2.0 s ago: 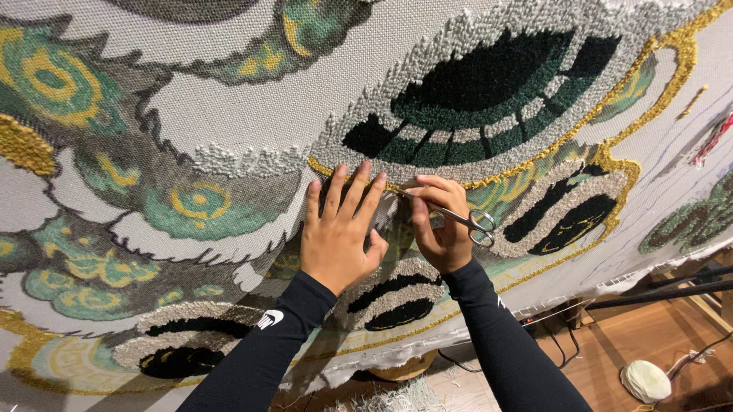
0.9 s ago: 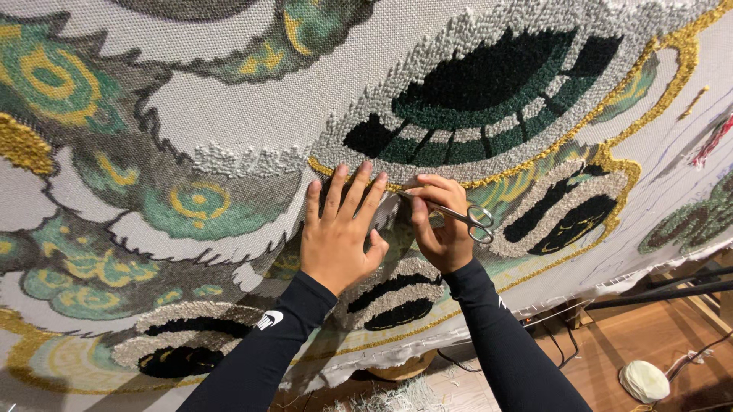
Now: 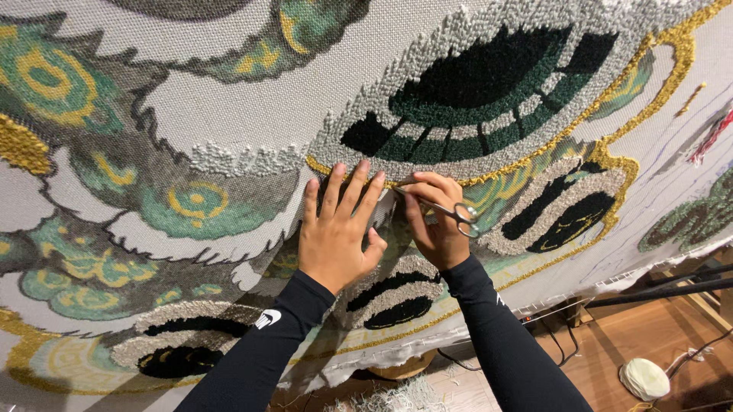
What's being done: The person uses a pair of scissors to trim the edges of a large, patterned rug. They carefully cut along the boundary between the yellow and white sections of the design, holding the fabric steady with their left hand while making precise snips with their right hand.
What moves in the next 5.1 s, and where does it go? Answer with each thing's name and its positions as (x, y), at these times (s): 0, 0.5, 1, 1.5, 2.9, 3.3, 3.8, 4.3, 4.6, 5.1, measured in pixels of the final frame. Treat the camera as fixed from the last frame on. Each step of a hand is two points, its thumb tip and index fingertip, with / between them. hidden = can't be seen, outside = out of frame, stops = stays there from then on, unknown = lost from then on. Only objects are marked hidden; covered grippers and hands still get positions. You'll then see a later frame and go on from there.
small metal scissors: (443, 211) (449, 210) (443, 210) (446, 210) (445, 211) (447, 214) (450, 213) (448, 211) (471, 221) (466, 218)
left hand: (370, 232)/(380, 175) (371, 233)/(380, 175) (370, 234)/(379, 175) (370, 232)/(379, 174) (370, 233)/(379, 175) (371, 233)/(380, 175) (370, 232)/(380, 176) (370, 234)/(379, 177) (368, 233)/(382, 184) (376, 242)/(393, 198)
right hand: (410, 197)/(410, 187) (413, 196)/(412, 187) (411, 197)/(410, 187) (412, 197)/(411, 189) (411, 198)/(409, 190) (412, 198)/(411, 188) (415, 199)/(415, 190) (412, 199)/(411, 189) (433, 206)/(432, 199) (427, 203)/(422, 196)

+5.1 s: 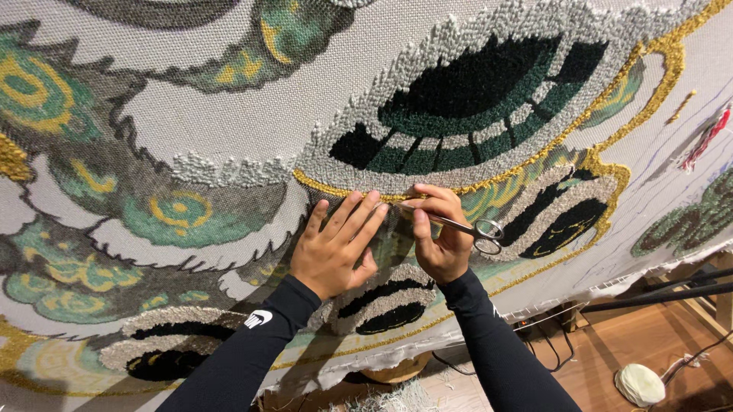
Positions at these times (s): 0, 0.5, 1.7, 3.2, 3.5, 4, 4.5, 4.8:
small metal scissors: (457, 225) (444, 222) (447, 224) (448, 223) (436, 219) (451, 222) (438, 216) (449, 221)
left hand: (367, 248)/(384, 204) (367, 246)/(383, 199) (367, 246)/(384, 200) (365, 245)/(373, 195) (365, 245)/(373, 196) (368, 244)/(374, 196) (368, 243)/(379, 190) (369, 242)/(376, 187)
right hand: (418, 210)/(412, 203) (407, 207)/(404, 197) (406, 206)/(406, 197) (409, 205)/(409, 197) (403, 203)/(404, 192) (412, 205)/(412, 197) stops

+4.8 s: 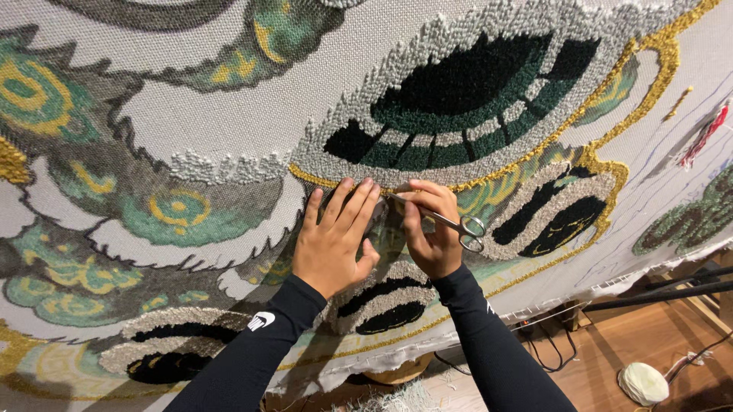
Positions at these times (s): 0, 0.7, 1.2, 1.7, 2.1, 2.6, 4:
small metal scissors: (446, 221) (443, 221) (449, 221) (453, 220) (449, 216) (442, 213) (490, 218)
left hand: (367, 243)/(373, 187) (365, 241)/(369, 184) (368, 242)/(375, 188) (369, 242)/(374, 189) (369, 230)/(373, 174) (368, 230)/(375, 172) (375, 221)/(378, 174)
right hand: (408, 203)/(407, 196) (406, 208)/(406, 195) (411, 204)/(412, 196) (413, 203)/(412, 197) (411, 200)/(409, 192) (406, 199)/(407, 189) (453, 205)/(453, 196)

